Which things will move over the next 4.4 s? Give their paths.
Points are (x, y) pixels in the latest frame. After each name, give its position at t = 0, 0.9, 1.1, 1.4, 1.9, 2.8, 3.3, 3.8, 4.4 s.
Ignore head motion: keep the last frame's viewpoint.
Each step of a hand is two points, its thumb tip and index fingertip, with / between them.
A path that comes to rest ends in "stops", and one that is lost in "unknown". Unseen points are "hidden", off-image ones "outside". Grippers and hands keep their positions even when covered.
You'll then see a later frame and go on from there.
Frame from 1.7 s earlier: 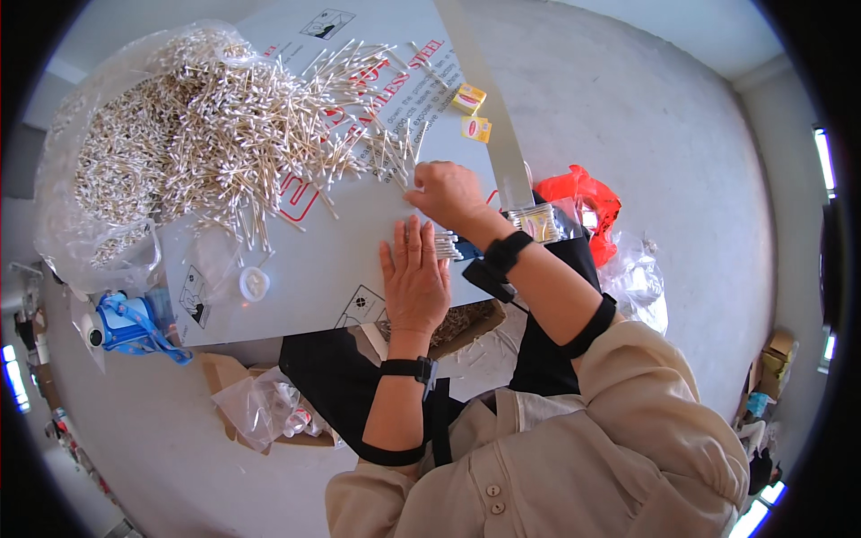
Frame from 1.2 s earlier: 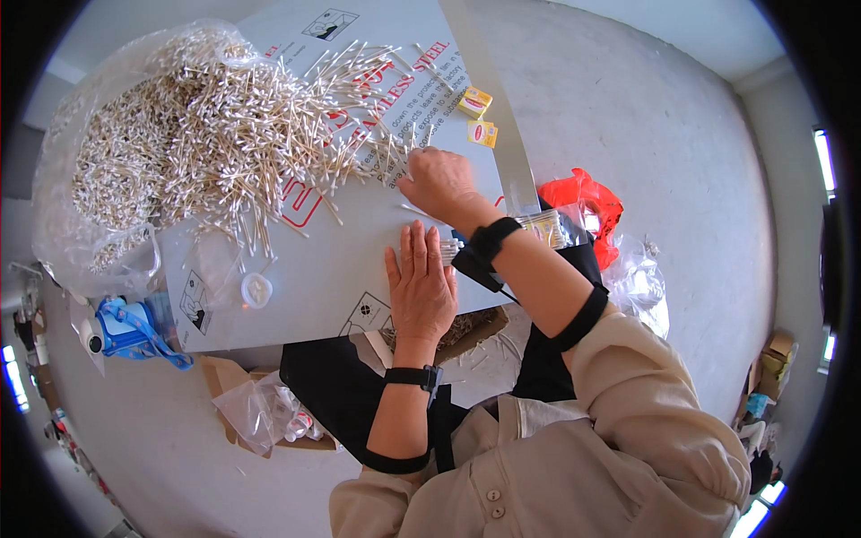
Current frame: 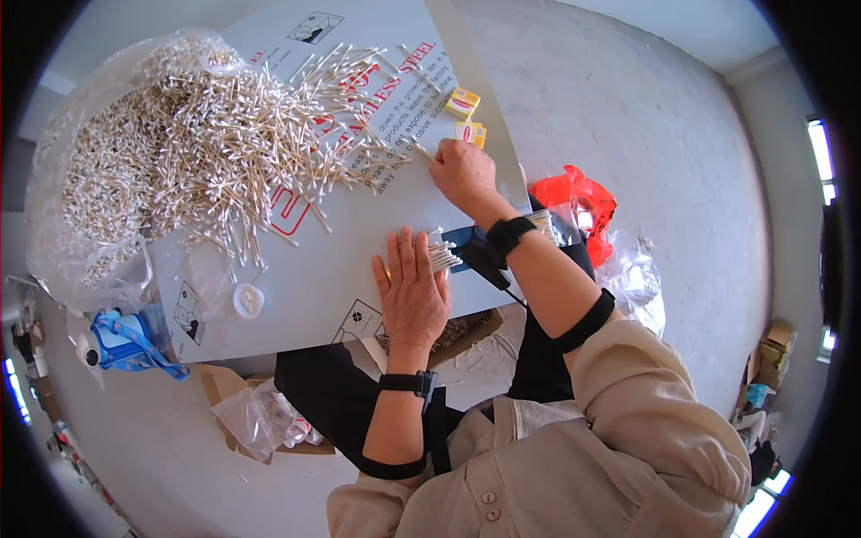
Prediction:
row of cotton swabs: (435, 252) (435, 252) (435, 252) (435, 252) (441, 239) (444, 242) (452, 244) (457, 242) (454, 234)
right hand: (436, 164)/(444, 164) (441, 204)/(438, 194) (429, 204)/(429, 201) (450, 190)/(452, 190) (436, 207)/(432, 203) (456, 212)/(449, 197) (466, 220)/(457, 197) (476, 207)/(459, 190) (476, 210)/(457, 201)

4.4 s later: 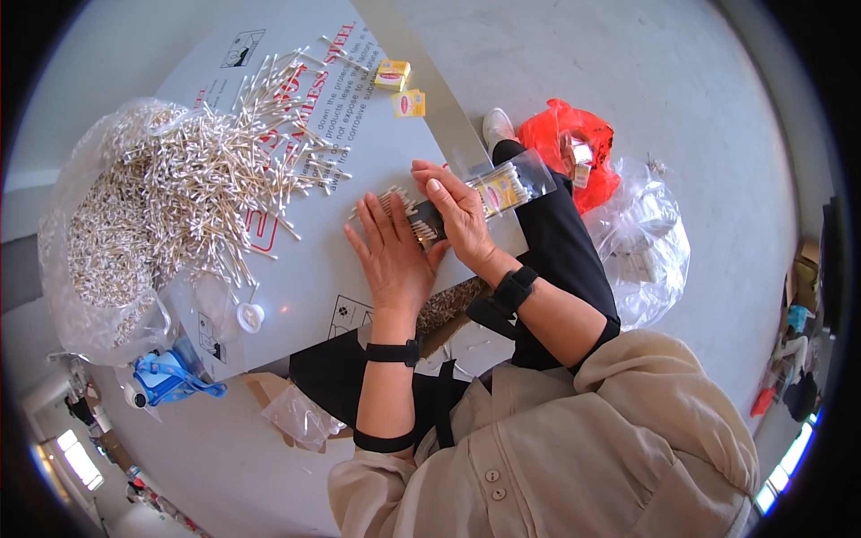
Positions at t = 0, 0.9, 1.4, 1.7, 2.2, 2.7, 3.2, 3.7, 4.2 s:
left hand: (441, 242)/(389, 197) (375, 233)/(371, 225) (359, 215)/(357, 209) (365, 206)/(355, 190) (419, 230)/(370, 190) (422, 230)/(366, 198) (363, 239)/(353, 229) (357, 236)/(352, 225) (353, 227)/(342, 208)
right hand: (432, 181)/(414, 175) (415, 218)/(413, 211) (420, 219)/(419, 216) (424, 222)/(419, 220) (426, 211)/(422, 200) (415, 205)/(411, 198) (404, 207)/(409, 203) (406, 206)/(411, 202) (412, 198)/(407, 193)

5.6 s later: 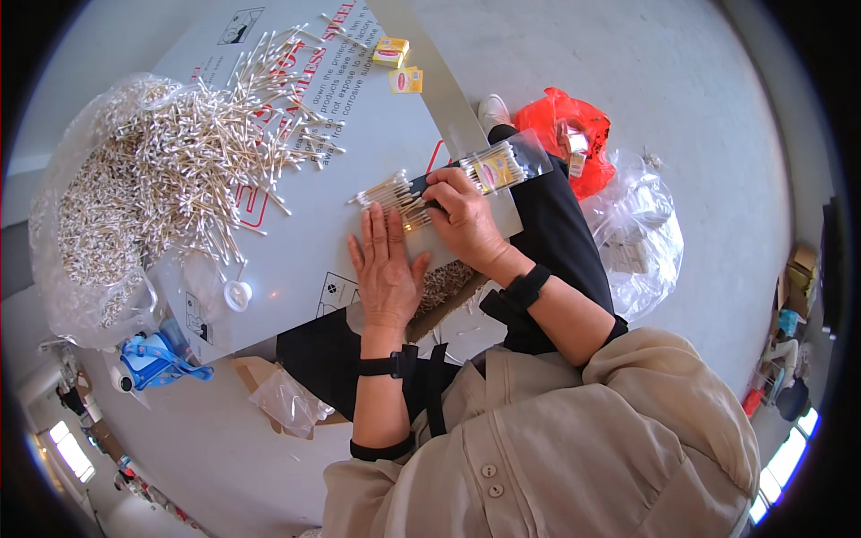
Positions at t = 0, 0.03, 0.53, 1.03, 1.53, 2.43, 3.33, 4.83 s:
left hand: (423, 254)/(390, 209) (423, 254)/(390, 209) (423, 251)/(393, 213) (381, 219)/(381, 209) (385, 211)/(375, 192) (365, 198)/(362, 184) (368, 185)/(370, 180) (426, 238)/(375, 190)
right hand: (434, 208)/(430, 196) (433, 209)/(430, 198) (432, 213)/(429, 205) (431, 217)/(428, 211) (425, 215)/(423, 194) (418, 165)/(409, 152) (420, 158)/(412, 146) (435, 184)/(427, 169)

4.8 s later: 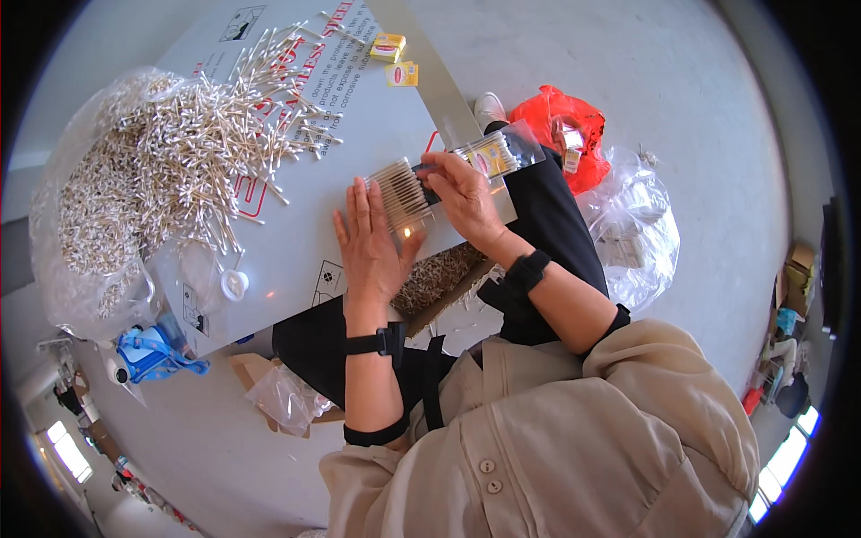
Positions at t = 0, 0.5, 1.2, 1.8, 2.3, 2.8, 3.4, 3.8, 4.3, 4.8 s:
right hand: (429, 175)/(422, 161) (431, 205)/(424, 198) (427, 190)/(431, 191) (429, 192)/(428, 173) (407, 163)/(401, 139) (431, 175)/(426, 158) (430, 208)/(433, 208) (430, 199)/(433, 201) (424, 191)/(424, 189) (422, 188)/(419, 181)

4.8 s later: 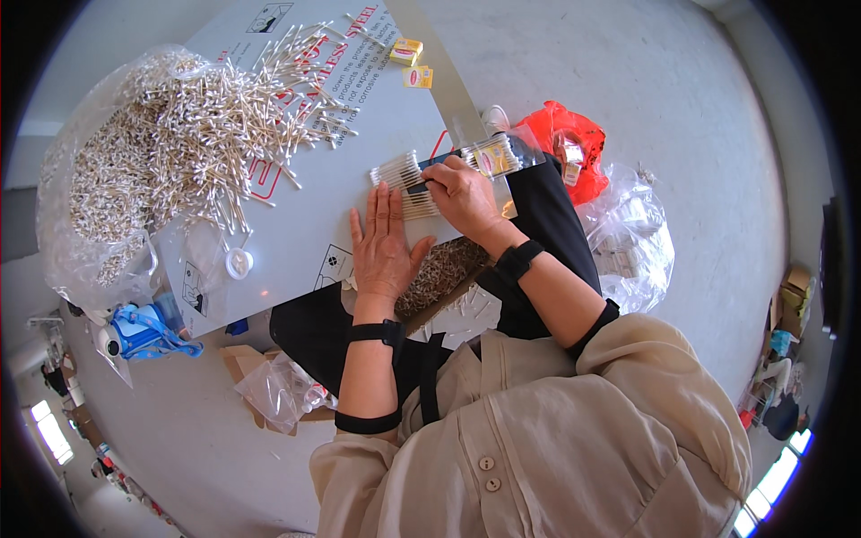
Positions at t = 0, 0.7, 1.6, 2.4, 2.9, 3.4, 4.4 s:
row of cotton swabs: (405, 186) (406, 185) (406, 186) (413, 198) (414, 200) (426, 183) (431, 178)
left hand: (432, 237)/(393, 189) (430, 237)/(393, 189) (429, 236)/(397, 183) (429, 231)/(397, 183) (428, 229)/(397, 183) (449, 210)/(410, 169) (454, 205)/(410, 168)
right hand: (430, 183)/(427, 178) (427, 173)/(424, 171) (421, 179)/(421, 177) (410, 154)/(414, 149) (434, 218)/(416, 183) (456, 190)/(432, 171) (480, 193)/(490, 140)

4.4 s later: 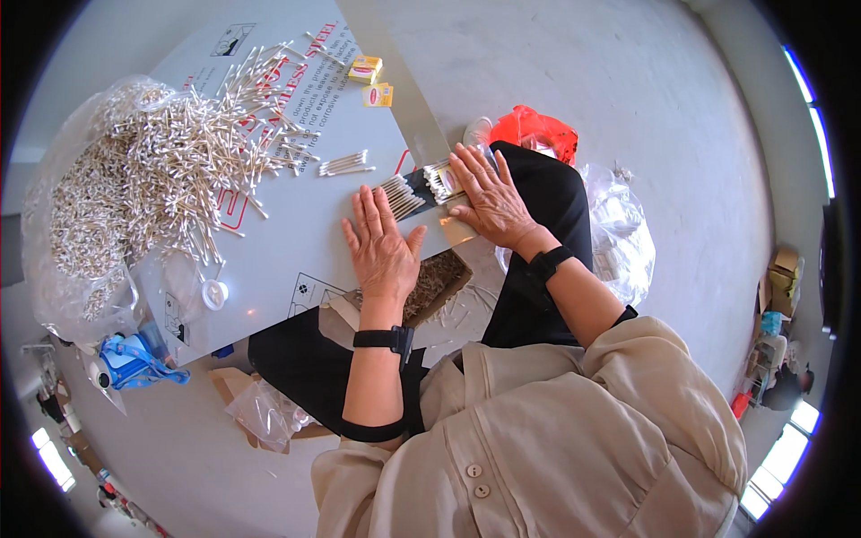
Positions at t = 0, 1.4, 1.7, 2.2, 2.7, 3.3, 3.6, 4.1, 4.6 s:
row of cotton swabs: (397, 198) (417, 190) (435, 182) hidden hidden hidden hidden hidden hidden
small bunch of cotton swabs: (346, 164) (346, 164) (346, 164) (346, 164) (342, 165) (335, 173) (346, 192) (367, 199) (373, 197)
left hand: (421, 225)/(374, 189) (388, 187)/(371, 160) (413, 174)/(394, 149) (365, 197)/(357, 175) (338, 226)/(335, 213) (321, 182)/(313, 168) (344, 198)/(341, 185) (386, 227)/(351, 190) (389, 232)/(358, 185)
right hand: (447, 211)/(455, 155) (466, 157)/(451, 146) (465, 157)/(449, 149) (476, 156)/(476, 137) (358, 173)/(352, 150) (357, 182)/(347, 161) (363, 196)/(350, 182) (389, 180)/(382, 159) (386, 175)/(376, 163)

